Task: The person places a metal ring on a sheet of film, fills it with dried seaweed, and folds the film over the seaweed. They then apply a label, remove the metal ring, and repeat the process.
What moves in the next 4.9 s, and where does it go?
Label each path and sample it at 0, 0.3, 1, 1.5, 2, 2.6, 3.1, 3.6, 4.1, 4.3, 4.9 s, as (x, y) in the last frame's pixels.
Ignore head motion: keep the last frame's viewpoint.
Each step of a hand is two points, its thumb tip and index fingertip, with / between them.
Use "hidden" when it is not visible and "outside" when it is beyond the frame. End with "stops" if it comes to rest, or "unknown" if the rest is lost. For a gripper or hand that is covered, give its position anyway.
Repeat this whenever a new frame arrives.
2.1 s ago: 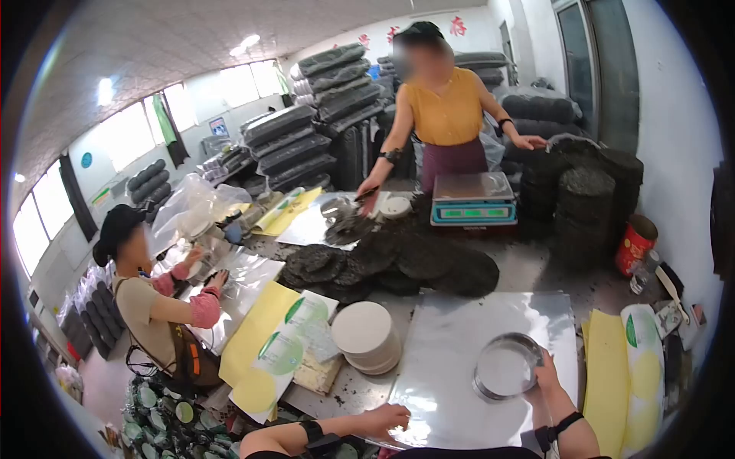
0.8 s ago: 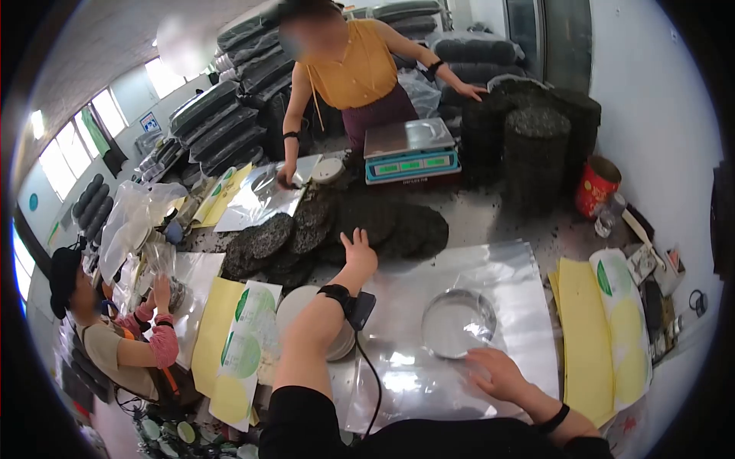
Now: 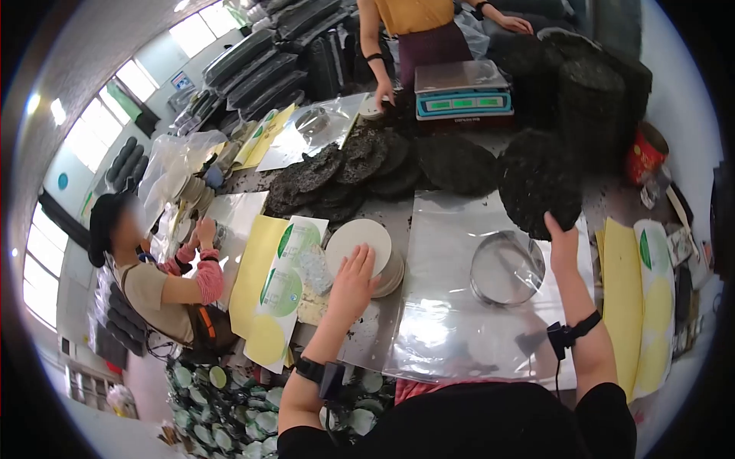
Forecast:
clear film sheet: (494, 285) (494, 285) (502, 279) (497, 280) (497, 280) (497, 280) (497, 280) (520, 262) (521, 261) (520, 269) (506, 287)
round dried seaweed cake: (539, 184) (580, 213) (587, 242) (509, 267) (503, 278) (504, 267) (511, 271) (511, 273) (513, 284) stops
white cardboard disc: (358, 249) (357, 228) (506, 272) hidden hidden hidden hidden hidden hidden hidden hidden
left hand: (378, 280)/(374, 253) (360, 252)/(365, 231) (524, 296)/(533, 261) (496, 265)/(489, 228) (499, 301)/(519, 249) (425, 209)/(418, 199) (441, 334)/(443, 315) (521, 306)/(511, 302) (510, 306)/(531, 265) (502, 315)/(528, 275) (502, 280)/(492, 248)
right hand: (548, 216)/(548, 208) (598, 241)/(598, 229) (609, 268)/(610, 246) (531, 275)/(524, 248) (511, 299)/(514, 264) (511, 294)/(493, 256) (508, 299)/(497, 259) (512, 279)/(500, 265) (615, 289)/(621, 272) (536, 340)/(539, 307) (507, 308)/(506, 298)

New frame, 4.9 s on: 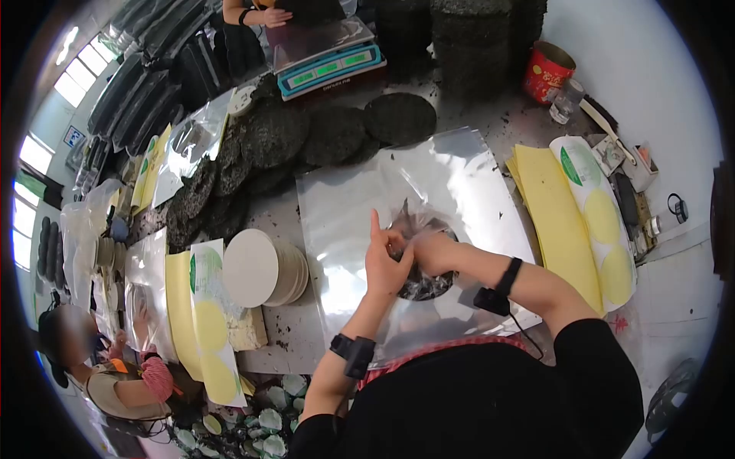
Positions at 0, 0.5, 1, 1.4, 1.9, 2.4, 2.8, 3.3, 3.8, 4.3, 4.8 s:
metal ring: (421, 262) (421, 262) (421, 262) (421, 262) (421, 262) (421, 262) (415, 256) (298, 278) (407, 271) (435, 226) (462, 234)
round green label: (579, 164) (579, 164) (579, 164) (576, 161) (492, 210) (410, 262) (413, 260) (417, 262) hidden hidden hidden
left hand: (407, 249)/(384, 219) (408, 260)/(410, 259) (420, 264)/(421, 232) (429, 267)/(420, 231) (428, 266)/(416, 230) (418, 264)/(417, 234) (386, 235)/(383, 217) (245, 262)/(244, 259) (341, 301)/(337, 302) (361, 335)/(363, 331) (361, 359)/(358, 355)
right hand: (427, 273)/(422, 261) (419, 272)/(418, 263) (428, 272)/(425, 239) (568, 176)/(574, 167) (488, 248)/(494, 220) (398, 275)/(395, 238) (392, 283)/(388, 247) (427, 250)/(415, 228) (434, 256)/(432, 217) (470, 226)/(466, 195) (500, 230)/(486, 193)

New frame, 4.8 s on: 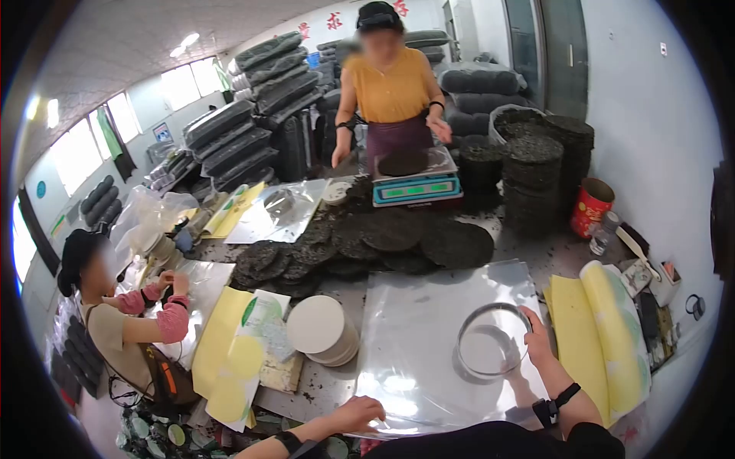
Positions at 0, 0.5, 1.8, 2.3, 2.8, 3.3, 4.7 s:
metal ring: (494, 341) (441, 379) (458, 342) stops
round dried seaweed cake: (457, 244) (457, 244) (457, 244) (522, 296) (452, 343) stops
white cardboard disc: (315, 324) (315, 324) (318, 320) (451, 342) hidden hidden hidden
left hand: (379, 425)/(378, 420) (382, 397)/(382, 398) (310, 302)/(318, 285) (469, 357)/(476, 327) (439, 333)/(428, 311) (451, 376)/(469, 331) (446, 324)/(457, 302)
right hand: (525, 340)/(519, 309) (478, 379)/(470, 342) (489, 267)/(487, 250) (548, 324)/(552, 305) (493, 362)/(478, 356) (455, 369)/(447, 332) (457, 324)/(457, 309)

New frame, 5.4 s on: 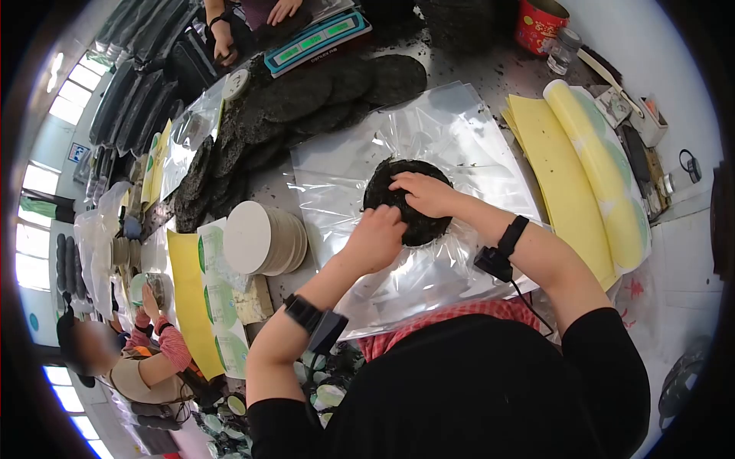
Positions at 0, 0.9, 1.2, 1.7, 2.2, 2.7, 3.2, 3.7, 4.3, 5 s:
clear film sheet: (411, 212) (411, 212) (411, 212) (413, 206) (417, 193) (436, 201) (416, 197) (408, 198) (417, 208) (413, 204)
left hand: (393, 239)/(407, 224) (366, 151)/(364, 147) (352, 272)/(322, 246) (435, 259)/(427, 224) (433, 226)/(426, 208) (438, 232)/(441, 196) (373, 230)/(351, 200) (405, 209)/(375, 169) (407, 211)/(413, 179) (415, 215)/(416, 181)
right hand: (406, 201)/(391, 187) (415, 240)/(387, 191) (414, 237)/(388, 188) (407, 227)/(388, 190) (417, 236)/(408, 183) (472, 262)/(460, 232) (423, 227)/(415, 213) (401, 224)/(407, 162) (414, 217)/(407, 193) (567, 265)/(578, 252)

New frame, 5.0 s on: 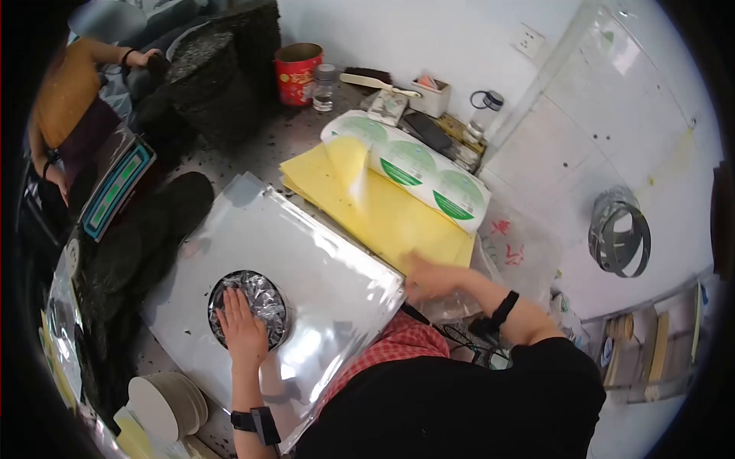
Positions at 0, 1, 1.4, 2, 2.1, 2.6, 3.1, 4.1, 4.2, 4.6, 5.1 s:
metal ring: (248, 312) (248, 312) (248, 312) (248, 312) (248, 312) (248, 312) (251, 315) (257, 330) (268, 322) (268, 293) (276, 284)
round green label: (456, 195) (456, 193) (517, 126) (237, 311) (228, 315) (233, 317) (244, 325) hidden hidden hidden hidden
left hand: (254, 321)/(237, 292) (254, 321)/(238, 292) (254, 321)/(235, 292) (252, 319)/(227, 296) (250, 313)/(238, 292) (236, 326)/(208, 298) (209, 313)/(195, 298) (219, 375)/(227, 373) (235, 411)/(232, 412) (271, 418)/(269, 412) (285, 424)/(279, 421)
right hand: (413, 268)/(416, 250) (450, 207)/(458, 205) (542, 129)/(542, 120) (273, 341)/(242, 309) (270, 336)/(245, 300) (236, 329)/(212, 303) (253, 340)/(228, 313) (243, 307)/(221, 282) (274, 307)/(251, 284) (279, 269)/(251, 252) (296, 262)/(271, 244)

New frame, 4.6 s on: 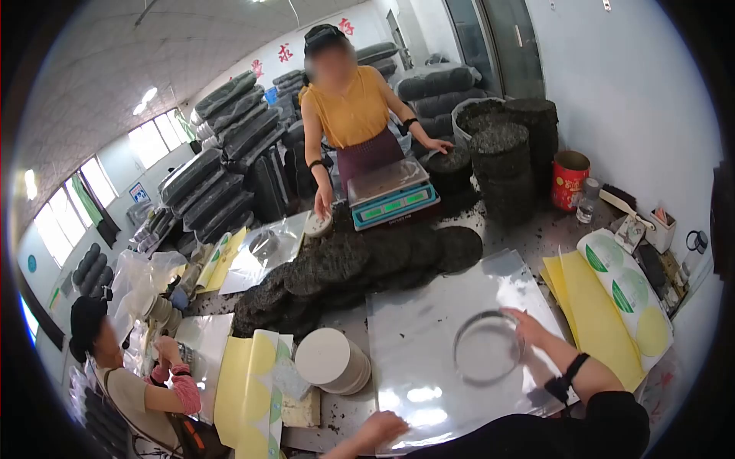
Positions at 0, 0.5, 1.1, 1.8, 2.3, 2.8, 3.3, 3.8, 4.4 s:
metal ring: (488, 345) (494, 344) (467, 344) stops
round dried seaweed cake: (456, 249) (456, 249) (456, 249) (456, 249) (532, 233) (534, 271) (467, 342) stops
white cardboard disc: (323, 356) (323, 356) (323, 356) (323, 353) (461, 342) (466, 347) hidden hidden hidden
left hand: (405, 427)/(409, 423) (411, 438)/(409, 433) (410, 409)/(406, 408) (343, 376)/(338, 352) (465, 363)/(477, 341) (491, 358)/(492, 329) (448, 346)/(432, 316) (468, 372)/(474, 323) (448, 320)/(448, 305)
right hand: (512, 331)/(499, 309) (522, 334)/(512, 312) (495, 373)/(496, 355) (453, 286)/(450, 276) (553, 239)/(552, 229) (559, 300)/(559, 273) (476, 339)/(467, 314) (476, 369)/(474, 339) (465, 318)/(461, 302)

